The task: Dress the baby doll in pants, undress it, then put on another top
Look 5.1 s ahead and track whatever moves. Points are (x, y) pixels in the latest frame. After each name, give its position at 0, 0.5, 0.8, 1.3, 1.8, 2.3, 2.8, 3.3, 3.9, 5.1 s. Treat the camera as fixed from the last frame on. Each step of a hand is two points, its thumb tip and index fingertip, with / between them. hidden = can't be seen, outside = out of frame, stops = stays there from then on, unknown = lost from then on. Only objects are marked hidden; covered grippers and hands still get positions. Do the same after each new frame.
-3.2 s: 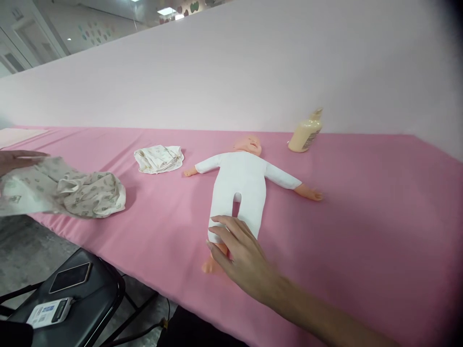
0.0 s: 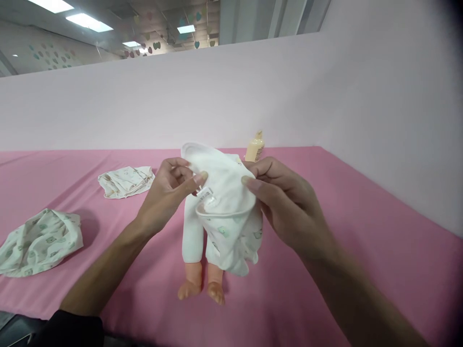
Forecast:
white printed baby wrap top: (224, 204) (203, 203) (181, 210) (196, 148) (201, 172) (188, 183) (171, 234) (206, 204) (272, 125) (185, 220)
left hand: (204, 177)/(194, 161) (152, 158)/(142, 191) (131, 155)/(149, 160) unknown
right hand: (246, 177)/(245, 190) (231, 185)/(237, 188) (200, 219)/(215, 206) (241, 164)/(244, 179) (288, 132)/(284, 141) (276, 151)/(266, 158) unknown

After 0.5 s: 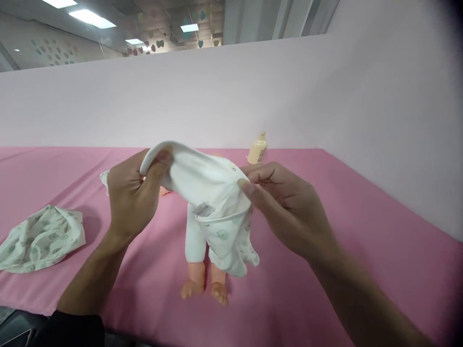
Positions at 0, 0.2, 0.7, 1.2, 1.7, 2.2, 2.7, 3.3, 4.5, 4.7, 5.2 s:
white printed baby wrap top: (213, 202) (192, 209) (214, 147) (213, 172) (195, 183) (187, 233) (216, 204) (288, 126) (191, 220) (200, 223) (185, 272)
left hand: (163, 157)/(152, 190) (144, 153)/(161, 158) unknown
right hand: (242, 186)/(247, 188) (210, 219)/(227, 206) (254, 164)/(258, 180) (300, 134)/(296, 142) (286, 152)/(275, 159) unknown

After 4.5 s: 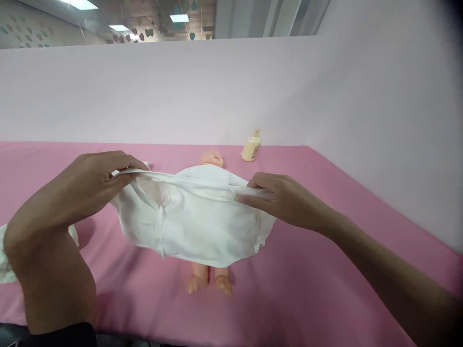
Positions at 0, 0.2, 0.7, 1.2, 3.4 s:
white printed baby wrap top: (199, 217) (209, 220) (195, 269) (188, 258) (191, 203)
right hand: (240, 195)/(258, 201) (259, 198)/(290, 207) (314, 268)/(353, 275) (259, 193)/(284, 207) unknown

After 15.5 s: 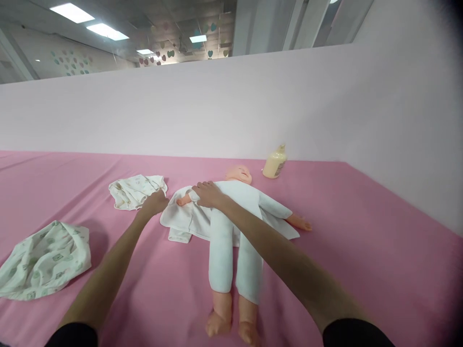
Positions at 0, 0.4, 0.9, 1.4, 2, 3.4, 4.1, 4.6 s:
white printed baby wrap top: (192, 220) (196, 218) (191, 218) (194, 210) (175, 196) (191, 220) (191, 215) (195, 216)
left hand: (171, 205)/(164, 207) (180, 230)/(169, 232) (145, 206)/(143, 207) (151, 200)/(148, 204) (151, 181)/(150, 185) (171, 184)/(169, 188) (178, 176)/(171, 184) (200, 187)/(190, 193)
right hand: (199, 200)/(194, 191) (198, 199)/(193, 191) (181, 204)/(186, 198) (169, 212)/(165, 204) (180, 202)/(178, 190) (197, 199)/(195, 191) (194, 200)/(191, 189) (210, 199)/(208, 187)

